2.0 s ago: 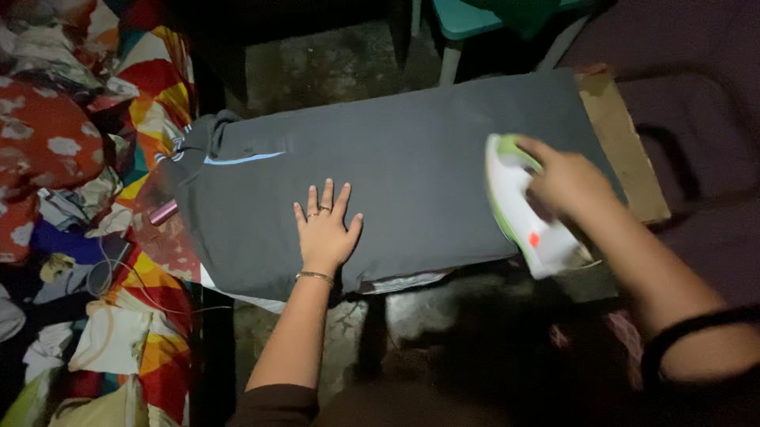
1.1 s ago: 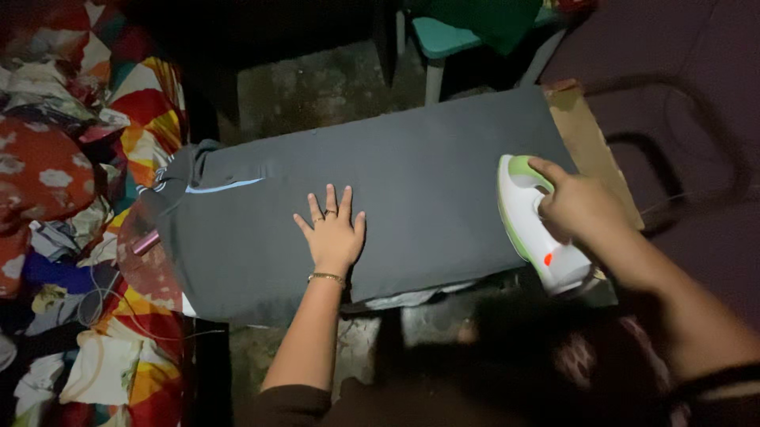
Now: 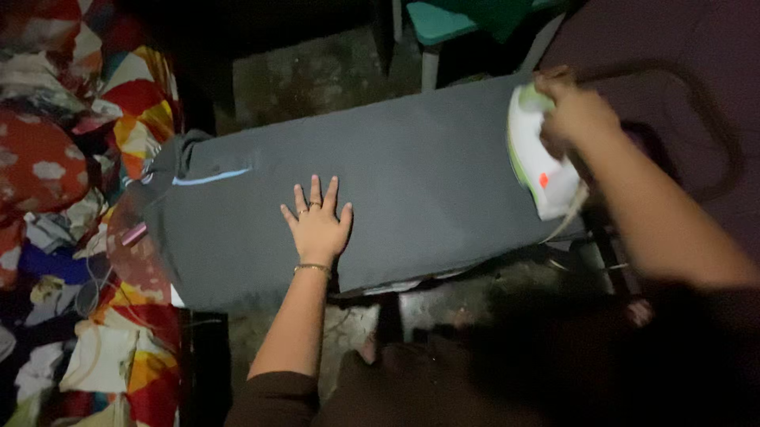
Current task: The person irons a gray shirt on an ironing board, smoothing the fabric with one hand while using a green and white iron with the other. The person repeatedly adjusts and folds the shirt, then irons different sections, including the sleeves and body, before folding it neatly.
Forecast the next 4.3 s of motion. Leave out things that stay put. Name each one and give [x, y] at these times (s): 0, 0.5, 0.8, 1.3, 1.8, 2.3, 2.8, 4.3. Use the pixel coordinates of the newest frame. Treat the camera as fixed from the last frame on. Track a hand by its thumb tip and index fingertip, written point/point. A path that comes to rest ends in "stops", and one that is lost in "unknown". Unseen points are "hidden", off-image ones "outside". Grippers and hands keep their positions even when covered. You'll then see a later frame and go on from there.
green and white iron: [540, 152] [547, 163] [546, 151] [524, 134] [573, 212] [565, 186] [583, 212] [371, 258]
gray polo shirt: [356, 196] [356, 196] [356, 196] [356, 196] [356, 196] [356, 196] [356, 196] [373, 194]
left hand: [349, 207]/[334, 179] [347, 206]/[331, 178] [347, 209]/[332, 181] [346, 208]/[331, 180] [343, 205]/[327, 177] [347, 208]/[331, 181] [308, 233]/[287, 207] [193, 287]/[198, 293]
right hand: [550, 136]/[540, 83] [555, 137]/[542, 98] [546, 127]/[537, 83] [527, 108]/[512, 62] [583, 203]/[571, 155] [574, 170]/[560, 115] [603, 204]/[597, 150] [362, 256]/[353, 226]

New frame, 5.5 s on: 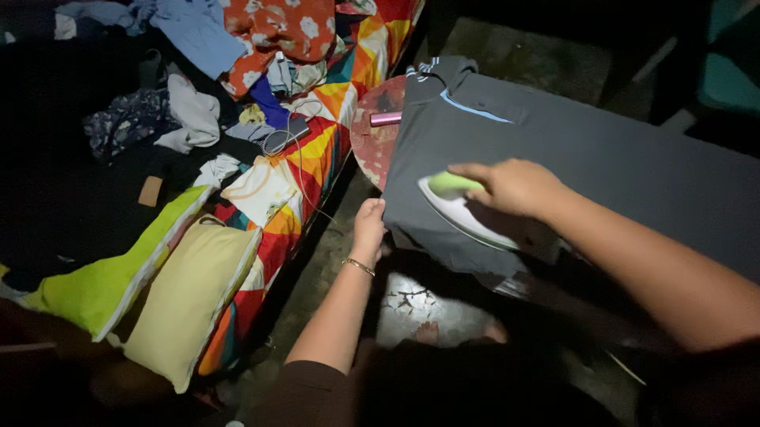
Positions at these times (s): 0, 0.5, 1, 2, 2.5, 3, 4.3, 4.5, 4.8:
green and white iron: [481, 213] [442, 205] [488, 203] [496, 183] [502, 190] [514, 180] [562, 166] [580, 213] [575, 169]
gray polo shirt: [564, 190] [548, 186] [559, 179] [577, 199] [590, 200] stops
left hand: [382, 203]/[388, 206] [377, 211]/[382, 213] [382, 213]/[378, 204] [380, 169]/[381, 157] [377, 172]/[383, 157] [377, 174]/[380, 156] [380, 177]/[377, 151] stops
right hand: [467, 199]/[451, 171] [423, 188]/[409, 162] [480, 184]/[468, 152] [480, 156]/[476, 128] [493, 166]/[482, 135] [504, 154]/[497, 122] [559, 129]/[570, 96] [580, 178]/[590, 143] [572, 130]/[585, 96]

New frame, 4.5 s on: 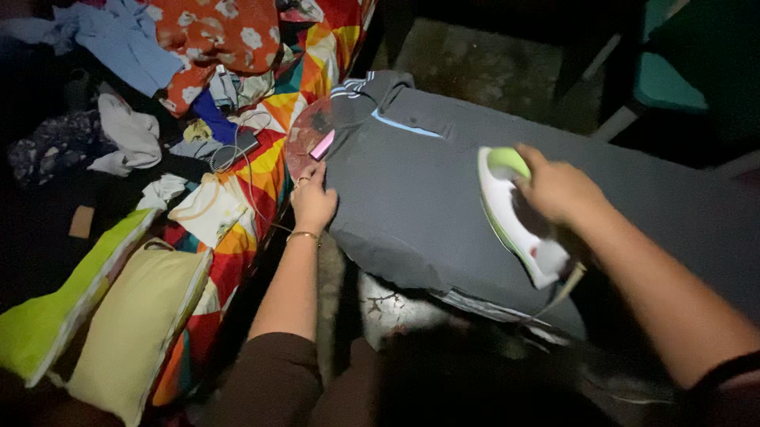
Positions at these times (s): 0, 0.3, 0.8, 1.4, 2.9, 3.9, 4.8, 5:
green and white iron: [518, 213] [511, 170] [497, 208] [386, 163] [356, 198] [412, 207] [392, 167] [399, 170]
gray polo shirt: [534, 208] [534, 208] [534, 208] [478, 186] [474, 166] [487, 185] [481, 180] [488, 179]
left hand: [329, 191]/[322, 165] [329, 192]/[322, 165] [331, 197]/[323, 167] [333, 213]/[324, 220] [327, 230]/[329, 242] [329, 237]/[337, 234] [325, 217]/[331, 222] [324, 215]/[331, 219]
right hand: [514, 180]/[521, 144] [503, 133]/[513, 99] [493, 183]/[481, 149] [366, 146]/[349, 119] [332, 184]/[312, 161] [392, 192]/[374, 165] [374, 140]/[363, 114] [383, 146]/[372, 116]

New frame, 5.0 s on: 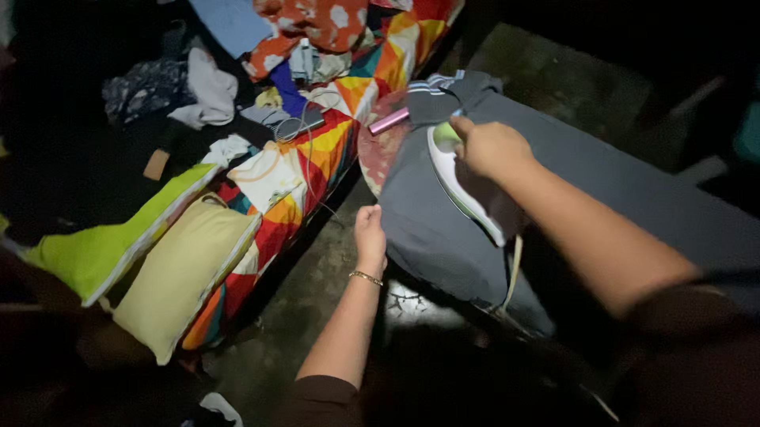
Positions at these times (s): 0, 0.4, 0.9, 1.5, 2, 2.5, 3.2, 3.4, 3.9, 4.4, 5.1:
green and white iron: [470, 180] [585, 288] [556, 218] [639, 371] [594, 273] [550, 173] [541, 160] [536, 187] [580, 231] [649, 267] [672, 318]
gray polo shirt: [558, 208] [581, 232] [587, 238] [591, 249] stops
left hand: [377, 206]/[383, 212] [384, 204]/[382, 208] [378, 202]/[379, 205] [470, 219]/[472, 190] [460, 214]/[465, 190] [462, 183]/[462, 154] [458, 182]/[459, 153] [462, 180]/[460, 153] [461, 183]/[461, 157] [500, 204]/[508, 181] [547, 264]/[572, 255]
right hand: [460, 152]/[456, 119] [593, 264]/[593, 217] [564, 187]/[570, 149] [666, 354]/[684, 307] [605, 242]/[611, 206] [562, 131]/[567, 97] [547, 119]/[548, 87] [546, 146]/[544, 114] [599, 200]/[602, 162] [683, 234]/[706, 200] [719, 291]/[742, 255]

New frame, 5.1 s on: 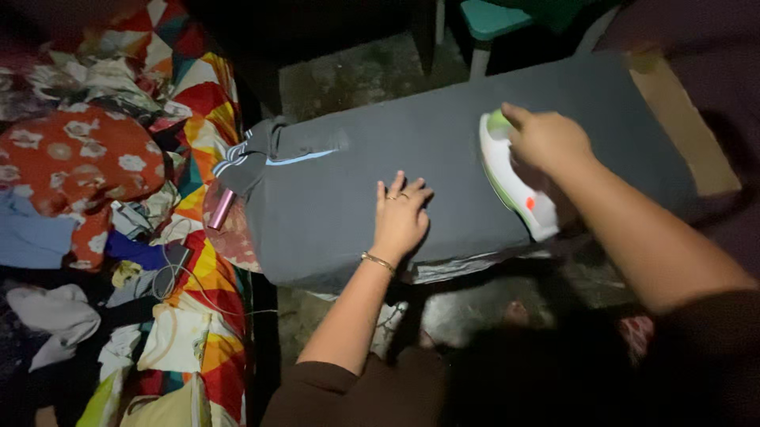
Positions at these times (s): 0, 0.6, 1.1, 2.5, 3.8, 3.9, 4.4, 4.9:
green and white iron: [517, 176] [596, 189] [624, 175] outside [723, 92] stops
gray polo shirt: [451, 172] [451, 172] [451, 172] [451, 172] [451, 172] [451, 172] [480, 166] [480, 165]
left hand: [419, 212]/[428, 192] [425, 206]/[426, 175] [457, 204]/[452, 176] [463, 136]/[485, 112] [392, 178]/[400, 157] [388, 174]/[387, 166] [283, 217]/[253, 222] [248, 199]/[243, 207]
right hand: [514, 138]/[505, 105] [599, 156]/[588, 120] [638, 144]/[624, 105] outside [613, 114]/[632, 105] [617, 117]/[636, 108] [636, 119]/[663, 113] [661, 96]/[676, 106]

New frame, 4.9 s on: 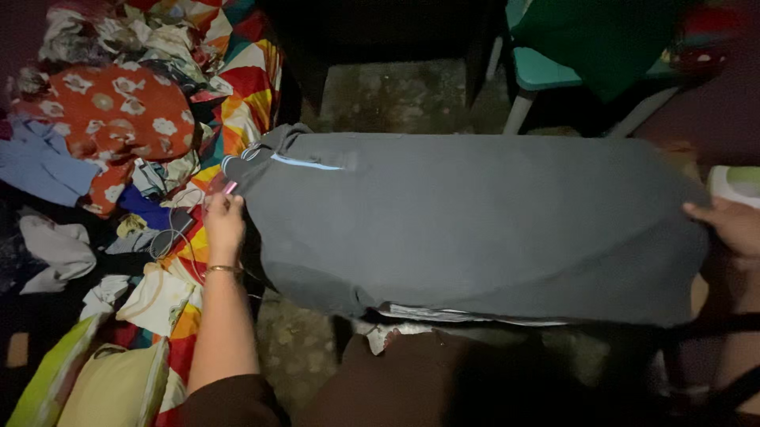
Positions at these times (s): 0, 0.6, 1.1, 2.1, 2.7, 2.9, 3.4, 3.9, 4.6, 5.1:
gray polo shirt: [469, 223] [460, 221] [469, 161] [484, 185] [456, 197] [442, 200] [427, 195] [415, 199] [421, 194] [410, 196]
left hand: [238, 198]/[232, 204] [269, 238]/[274, 235] [258, 126]/[280, 125] [270, 183]/[275, 156] [284, 238]/[281, 217] [280, 237]/[282, 224] [276, 244]/[279, 222] [270, 236]/[260, 213] [302, 267]/[265, 240] [298, 289]/[285, 286]
right hand: [675, 199]/[691, 212] [653, 265]/[664, 273] [702, 138]/[700, 129] [699, 201]/[689, 172] [467, 239]/[466, 222] [357, 272]/[361, 252] [347, 228]/[356, 214] [359, 241]/[361, 236] [357, 279]/[375, 254] [366, 273]/[361, 250]

